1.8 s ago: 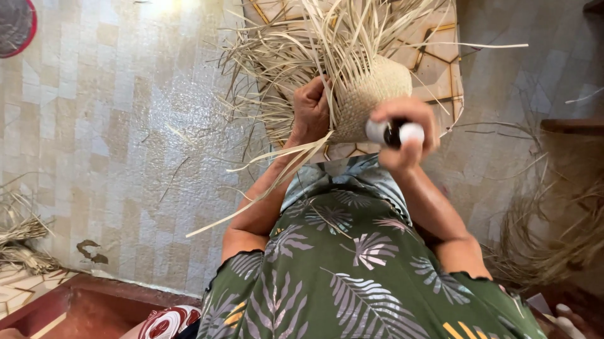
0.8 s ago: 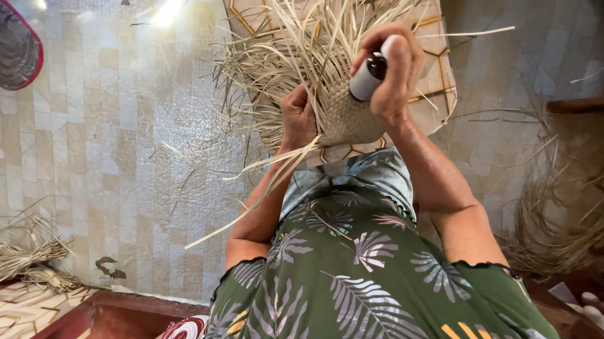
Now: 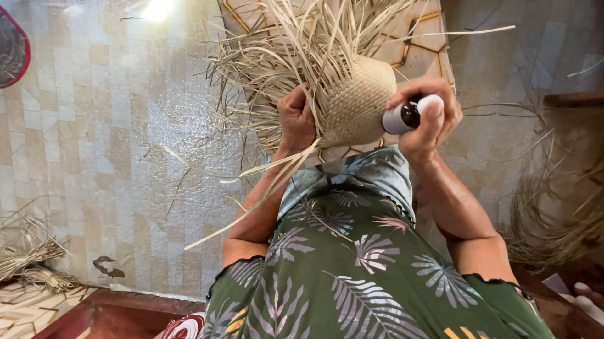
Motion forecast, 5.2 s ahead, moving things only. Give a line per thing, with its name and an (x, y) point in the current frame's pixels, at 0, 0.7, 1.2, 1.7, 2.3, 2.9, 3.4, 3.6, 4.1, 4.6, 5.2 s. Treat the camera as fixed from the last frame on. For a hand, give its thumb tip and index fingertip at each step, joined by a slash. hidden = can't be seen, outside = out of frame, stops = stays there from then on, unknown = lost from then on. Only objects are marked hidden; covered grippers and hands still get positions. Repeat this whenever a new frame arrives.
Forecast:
small brown bottle with white cap: (410, 115) (385, 59) (379, 65) (364, 132) (405, 145) (399, 150) (429, 154) (396, 165) (383, 151) (371, 140) (361, 174)
partly woven straw hat: (346, 91) (344, 92) (342, 92) (344, 92) (349, 99) (356, 102) (351, 102) (353, 96) (350, 96) (343, 93) (349, 94)
left hand: (315, 89)/(314, 109) (316, 88)/(318, 104) (317, 86)/(318, 104) (311, 85)/(319, 102) (316, 174)/(294, 110) (353, 122)/(335, 114) (349, 165)/(314, 77) (344, 159)/(316, 73) (339, 157)/(316, 75) stops
right hand: (437, 103)/(403, 96) (405, 23)/(376, 38) (396, 27)/(369, 47) (368, 135)/(347, 117) (403, 124)/(395, 119) (393, 126)/(387, 127) (451, 141)/(440, 130) (413, 172)/(403, 147) (403, 155)/(384, 135) (388, 145)/(371, 122) (369, 189)/(362, 160)

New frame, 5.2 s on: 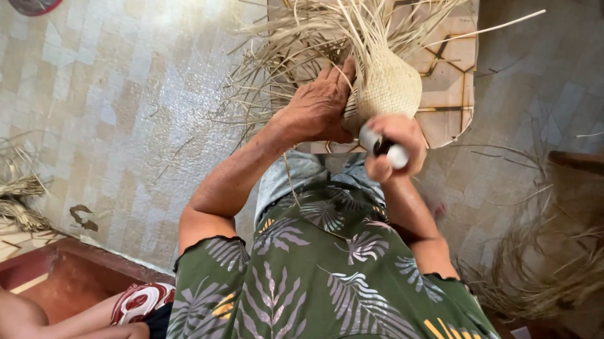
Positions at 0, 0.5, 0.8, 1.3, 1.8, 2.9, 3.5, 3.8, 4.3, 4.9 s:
small brown bottle with white cap: (381, 146) (385, 141) (383, 125) (395, 124) (404, 141) (420, 129) (428, 102) (445, 86) (444, 67) (445, 73)
left hand: (352, 141)/(351, 56) (352, 144)/(351, 56) (355, 144)/(352, 57) (355, 145)/(353, 61) (357, 144)/(353, 60) (356, 145)/(357, 56) (363, 141)/(361, 57) (368, 143)/(363, 59) (358, 145)/(362, 59) (362, 147)/(358, 62)
right hand: (386, 161)/(385, 133) (392, 155)/(392, 129) (384, 134)/(379, 109) (398, 130)/(391, 109) (412, 154)/(405, 128) (423, 145)/(414, 115) (441, 105)/(425, 87) (476, 85)/(444, 72) (475, 52)/(444, 44) (466, 55)/(447, 53)

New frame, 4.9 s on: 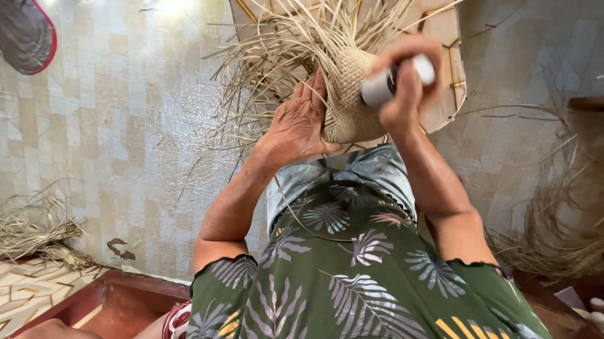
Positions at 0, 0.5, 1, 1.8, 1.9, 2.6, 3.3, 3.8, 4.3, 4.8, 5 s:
small brown bottle with white cap: (394, 80) (396, 53) (388, 39) (383, 146) (371, 131) (357, 106) (358, 154) (358, 140) (352, 111) (348, 93) (379, 144)
partly woven straw hat: (349, 83) (353, 83) (351, 83) (354, 83) (355, 82) (347, 78) (356, 81) (355, 80) (347, 70) (338, 69) (354, 83)
right hand: (410, 60)/(393, 58) (415, 22)/(390, 27) (404, 4)/(378, 16) (390, 157)/(379, 131) (380, 140)/(365, 116) (366, 106)/(351, 87) (368, 172)/(359, 137) (368, 154)/(358, 127) (366, 113)/(351, 92) (355, 89)/(345, 67) (394, 161)/(383, 128)

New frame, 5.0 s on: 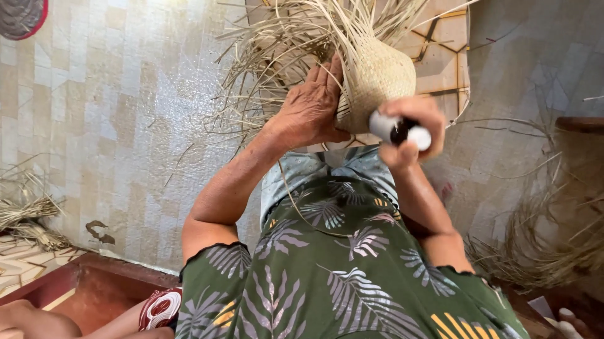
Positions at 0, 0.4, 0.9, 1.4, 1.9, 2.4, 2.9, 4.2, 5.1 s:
small brown bottle with white cap: (398, 130) (388, 64) (387, 67) (401, 88) (416, 105) (433, 113) (439, 95) (392, 118) (387, 140)
partly woven straw hat: (369, 73) (354, 61) (355, 60) (368, 70) (373, 71) stops
right hand: (414, 147)/(403, 115) (407, 52)/(385, 37) (399, 56)/(382, 40) (419, 84)/(399, 65) (428, 107)/(407, 88) (457, 111)/(435, 97) (468, 85)/(444, 74) (401, 124)/(387, 101) (397, 153)/(388, 125)

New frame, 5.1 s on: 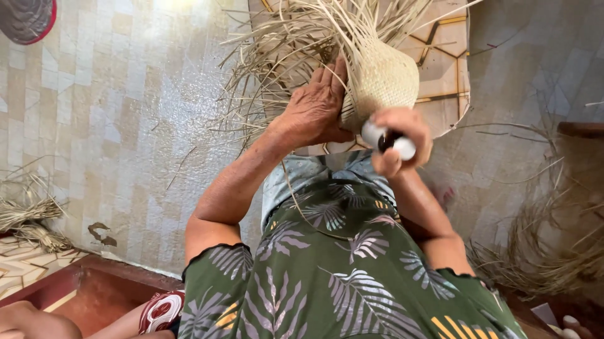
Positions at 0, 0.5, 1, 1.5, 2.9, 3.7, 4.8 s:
small brown bottle with white cap: (387, 140) (407, 116) (402, 54) (393, 34) (419, 104) (401, 65) (422, 121)
partly woven straw hat: (374, 75) (375, 73) (364, 71) (362, 70) (378, 73) (366, 69) (376, 79)
right hand: (396, 153)/(388, 126) (425, 125)/(406, 98) (419, 28)/(403, 29) (401, 5)/(391, 11) (432, 90)/(417, 87) (413, 47)/(400, 42) (427, 91)/(423, 97)

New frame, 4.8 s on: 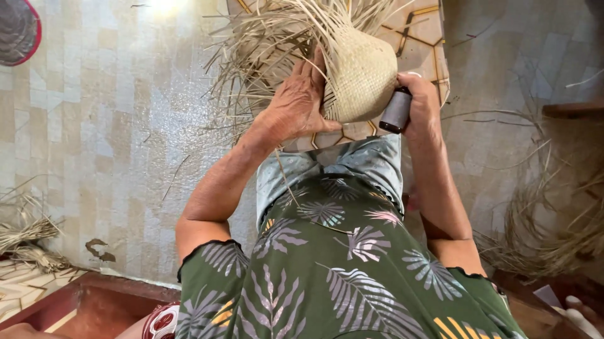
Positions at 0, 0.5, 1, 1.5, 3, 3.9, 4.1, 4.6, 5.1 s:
small brown bottle with white cap: (399, 105) (412, 113) (349, 53) (347, 75) (368, 124) (362, 63) (382, 115) (388, 101) (393, 81)
partly woven straw hat: (352, 68) (350, 67) (335, 66) (338, 63) (350, 67) (342, 61) (354, 66) stops
left hand: (341, 130)/(317, 47) (334, 144)/(320, 50) (340, 130)/(316, 54) (339, 128)/(317, 55) (338, 132)/(321, 57) (341, 129)/(321, 58) stops
right hand: (401, 76)/(399, 82) (424, 92)/(416, 97) (360, 31)/(346, 31) (350, 61)/(344, 56) (369, 138)/(364, 109) (378, 60)/(361, 47) (391, 124)/(382, 102) (404, 105)/(389, 86) (415, 80)/(394, 68)

